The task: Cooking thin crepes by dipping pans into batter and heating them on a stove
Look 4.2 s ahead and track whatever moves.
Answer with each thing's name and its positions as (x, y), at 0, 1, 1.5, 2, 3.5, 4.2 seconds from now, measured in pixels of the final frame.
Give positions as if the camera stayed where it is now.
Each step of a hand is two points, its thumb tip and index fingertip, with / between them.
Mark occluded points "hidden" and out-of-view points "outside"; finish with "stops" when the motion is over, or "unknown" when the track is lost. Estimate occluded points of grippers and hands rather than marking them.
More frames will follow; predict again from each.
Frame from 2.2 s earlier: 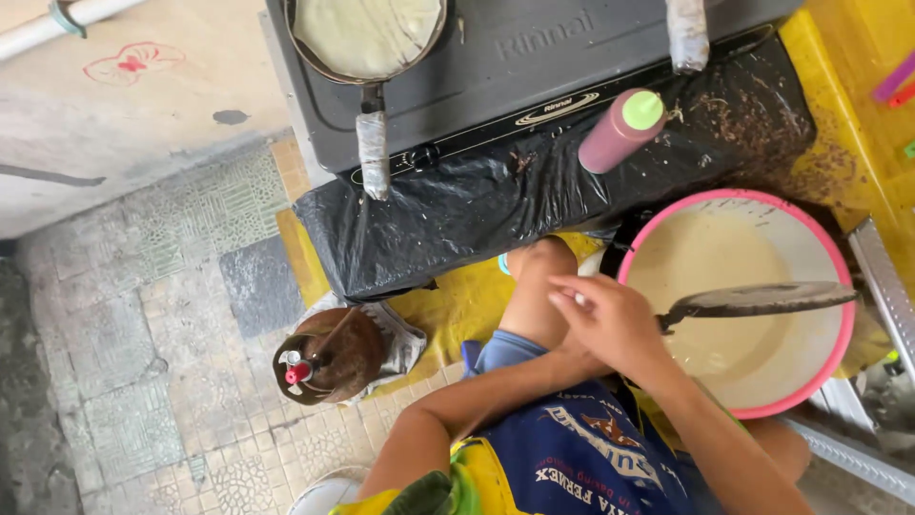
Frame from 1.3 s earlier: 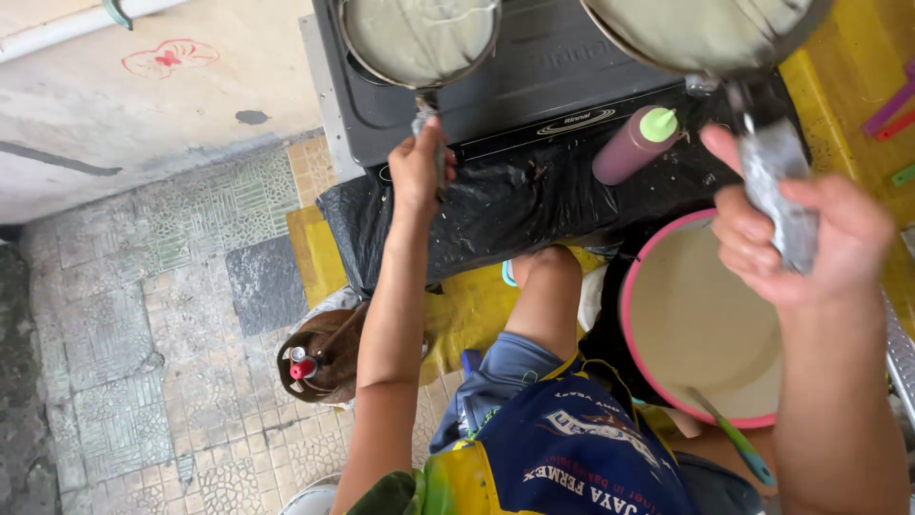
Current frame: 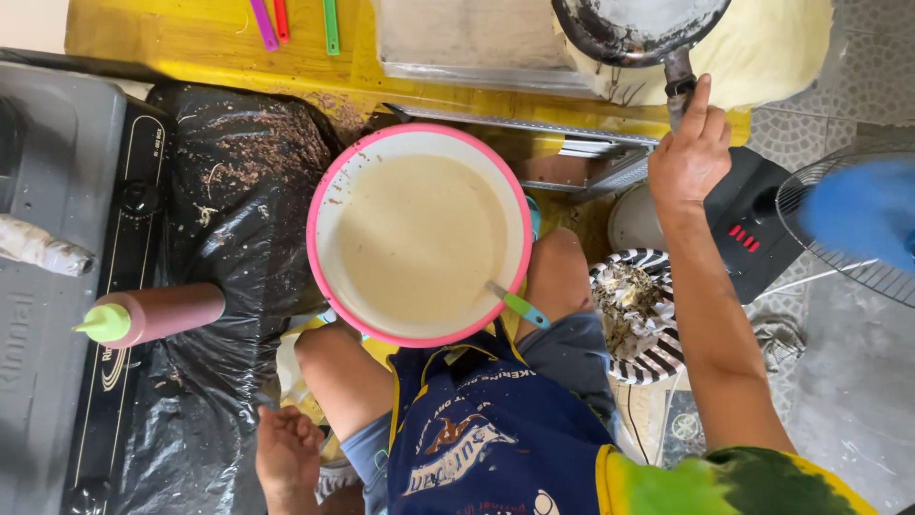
small black frying pan with wrapped handle: (639, 17) (132, 112) outside outside (220, 368) (394, 292)
squeeze bottle of chocolate with green cap: (154, 313) (154, 313) (154, 313) (154, 313) (308, 324) (511, 330)
left hand: (260, 407)/(297, 414) (367, 308)/(338, 312) outside outside (303, 461)/(309, 487) (416, 398)/(411, 409)
right hand: (681, 133)/(707, 82) (595, 57)/(605, 40) outside outside (280, 359)/(284, 281) (478, 346)/(498, 280)

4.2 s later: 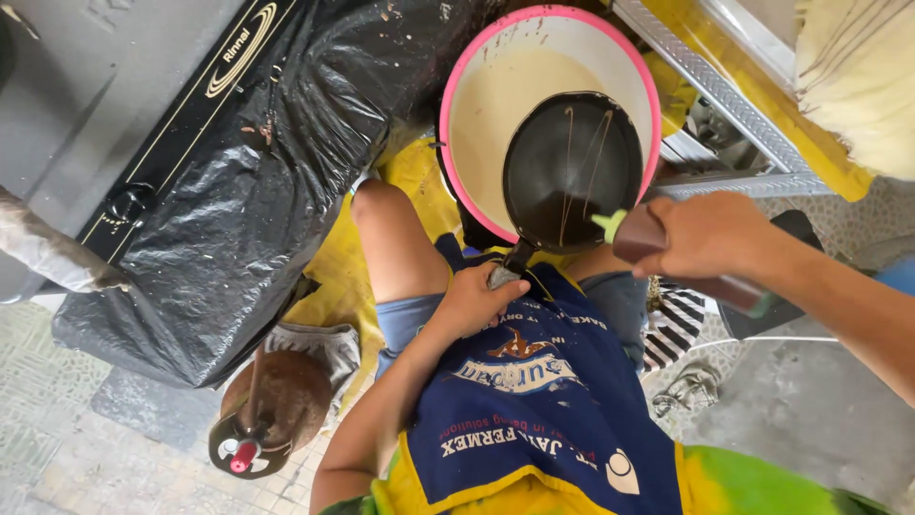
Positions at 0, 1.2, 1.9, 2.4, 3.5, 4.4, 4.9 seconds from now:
small black frying pan with wrapped handle: (572, 172) (515, 140) (547, 118) (516, 75) (632, 131) (658, 140) (633, 137)
squeeze bottle of chocolate with green cap: (679, 255) (288, 46) stops
ladle with green handle: hidden (611, 215) (679, 183) (699, 109) (680, 154) (706, 156) (701, 149)
left hand: (525, 284)/(507, 294) (476, 250)/(450, 271) (488, 193)/(469, 220) (473, 183)/(476, 210) (561, 218)/(539, 231) (565, 241)/(555, 254) (547, 233)/(536, 248)
right hand: (629, 258)/(667, 209) (622, 225)/(625, 221) (727, 231)/(709, 190) (732, 170)/(729, 125) (699, 216)/(708, 183) (724, 214)/(741, 175) (707, 212)/(731, 180)

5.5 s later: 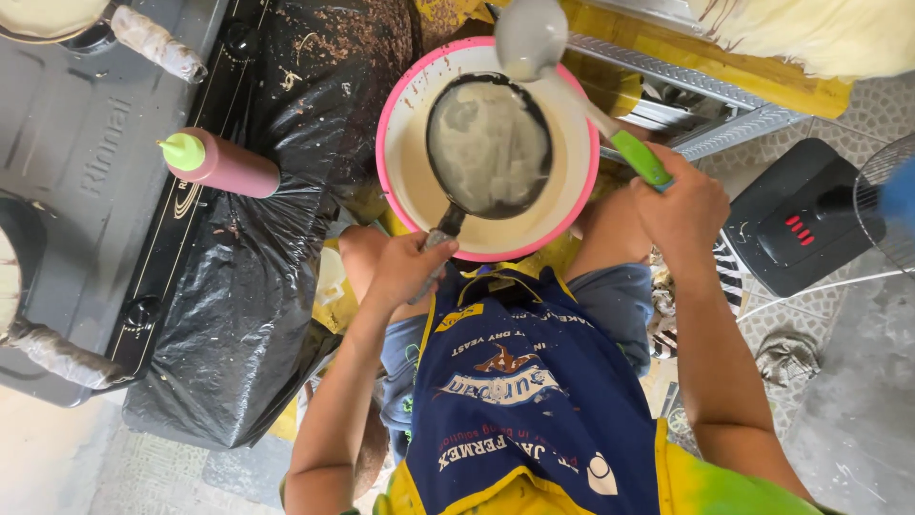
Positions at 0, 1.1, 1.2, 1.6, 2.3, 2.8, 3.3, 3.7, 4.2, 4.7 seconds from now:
small black frying pan with wrapped handle: (489, 146) (459, 132) (448, 135) (374, 30) outside (174, 30) stops
small black frying pan with wrapped handle: (50, 14) (50, 14) (50, 14) outside outside outside outside outside (57, 334) (411, 199)
squeeze bottle of chocolate with green cap: (223, 163) (223, 163) (223, 163) (223, 163) (223, 163) (223, 163) (223, 163) (228, 162) (234, 161) (480, 212)
ladle with green handle: (606, 126) (571, 230) stops
thin crepe with chocolate stripes: (47, 13) (47, 13) (47, 13) outside outside outside outside stops
left hand: (455, 246)/(442, 256) (435, 243)/(423, 252) (443, 242)/(433, 252) (388, 174)/(395, 191) (139, 14)/(182, 23) (333, 132)/(398, 126) (434, 144)/(456, 137) (439, 221)/(424, 194) (244, 417)/(260, 412) (429, 305)/(429, 315)
right hand: (636, 183)/(645, 150) (523, 200)/(541, 167) (421, 129)/(421, 104) (90, 12)/(114, 36) (668, 113)/(622, 103) (760, 140)/(826, 88) (750, 112)/(811, 61) (429, 175)/(402, 206) (246, 208)/(242, 118) (480, 244)/(462, 179)

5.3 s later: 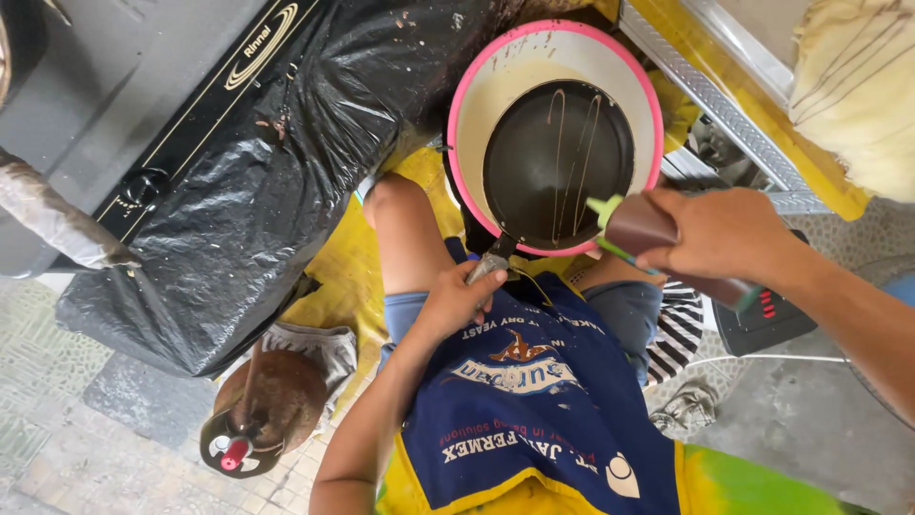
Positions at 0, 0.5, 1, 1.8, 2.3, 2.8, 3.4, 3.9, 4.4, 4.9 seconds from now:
small black frying pan with wrapped handle: (558, 166) (235, 123) (377, 71) (609, 142) (536, 142) (521, 135) (558, 119) (535, 98) (591, 96) (607, 159)
squeeze bottle of chocolate with green cap: (669, 246) (416, 24) (371, 31) (310, 42) stops
ladle with green handle: (615, 249) (615, 249) (615, 249) (615, 249) (601, 218) (642, 194) (661, 188) (682, 139) (653, 190) (672, 187)
left hand: (502, 271)/(491, 287) (328, 286)/(337, 292) (398, 265)/(407, 272) (535, 259)/(521, 267) (480, 240)/(460, 247) (466, 236)/(446, 244) (497, 187)/(478, 213) (478, 185)/(489, 210) (535, 183)/(536, 207) (539, 229)/(522, 240)
right hand: (637, 254)/(647, 184) (393, 74)/outside (550, 52)/(531, 45) (689, 289)/(698, 286) (624, 244)/(627, 242) (666, 208)/(668, 206) (712, 237)/(713, 196) (719, 192)/(729, 157) (696, 238)/(695, 209) (687, 239)/(703, 211)

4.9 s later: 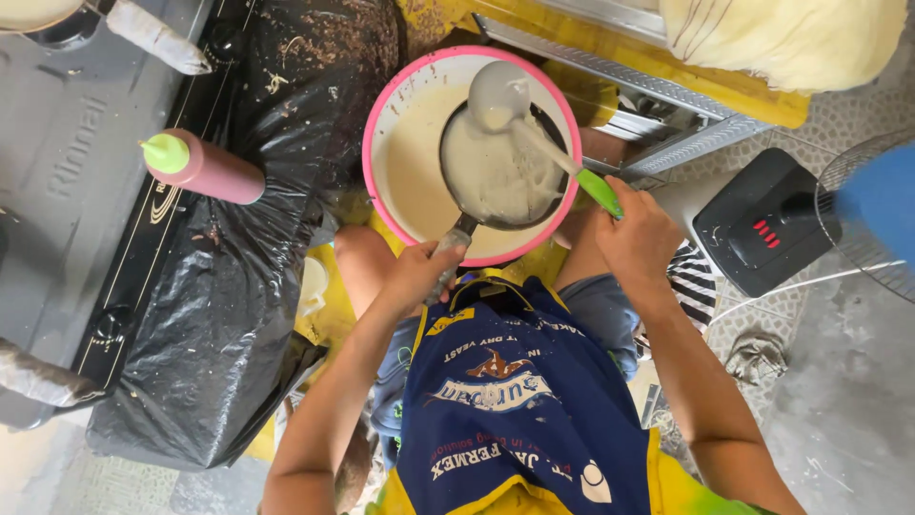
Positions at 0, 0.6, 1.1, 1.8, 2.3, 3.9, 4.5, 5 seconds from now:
small black frying pan with wrapped handle: (29, 372) (29, 372) (29, 372) (29, 372) outside hidden outside (3, 326)
small black frying pan with wrapped handle: (503, 164) (489, 154) (449, 182) (398, 189) (188, 233) hidden hidden outside
ladle with green handle: (572, 169) (603, 157) (558, 227) (563, 233) stops
left hand: (463, 248)/(457, 262) (455, 253)/(447, 256) (401, 256)/(390, 246) (421, 252)/(417, 255) (293, 250)/(296, 259) unknown
right hand: (608, 211)/(609, 181) (631, 205)/(639, 179) (574, 235)/(566, 223) (450, 269)/(453, 237) outside outside outside (289, 253)/(296, 241)

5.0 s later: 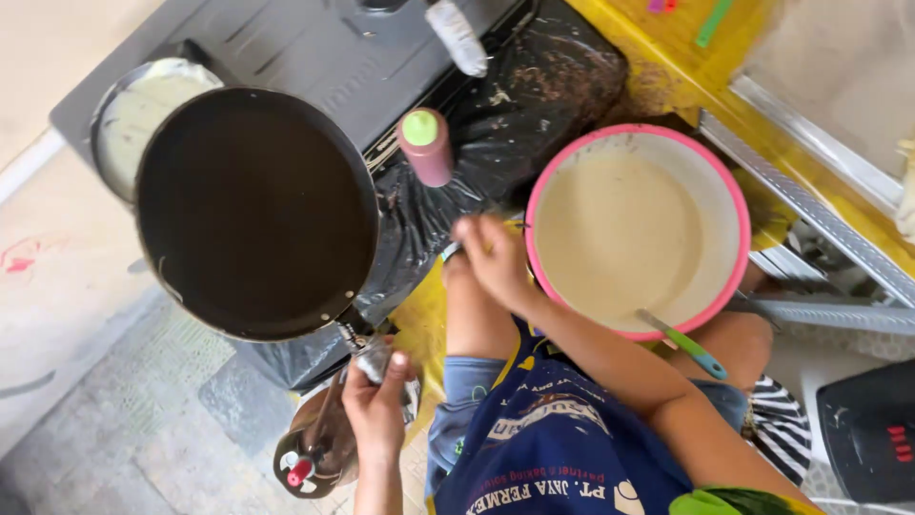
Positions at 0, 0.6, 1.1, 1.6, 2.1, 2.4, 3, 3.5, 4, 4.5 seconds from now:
small black frying pan with wrapped handle: (257, 215) (500, 226) (630, 264) (532, 210) (330, 226) (529, 223) (589, 209) (581, 185) (583, 180) (622, 241)
squeeze bottle of chocolate with green cap: (425, 147) (597, 212) (693, 318) (666, 208) (484, 174) (409, 159) stops
ladle with green handle: (682, 343) (682, 343) (682, 343) (682, 343) (671, 337) (665, 333) (765, 309) (714, 265) (723, 271) (720, 284)
left hand: (405, 356)/(397, 347) (477, 349)/(469, 374) (566, 360)/(555, 377) (493, 347)/(489, 366) (415, 384)/(412, 355) (492, 348)/(486, 363) (524, 282)/(501, 270) (543, 258)/(535, 285) (557, 294)/(566, 312) (585, 289)/(572, 310)
right hand: (451, 248)/(462, 240) (571, 232)/(585, 177) (656, 336)/(692, 298) (625, 208)/(673, 165) (477, 229)/(485, 189) (683, 352)/(685, 352) (826, 349)/(812, 318) (772, 317)/(763, 279) (787, 327)/(772, 292) (750, 337)/(759, 306)

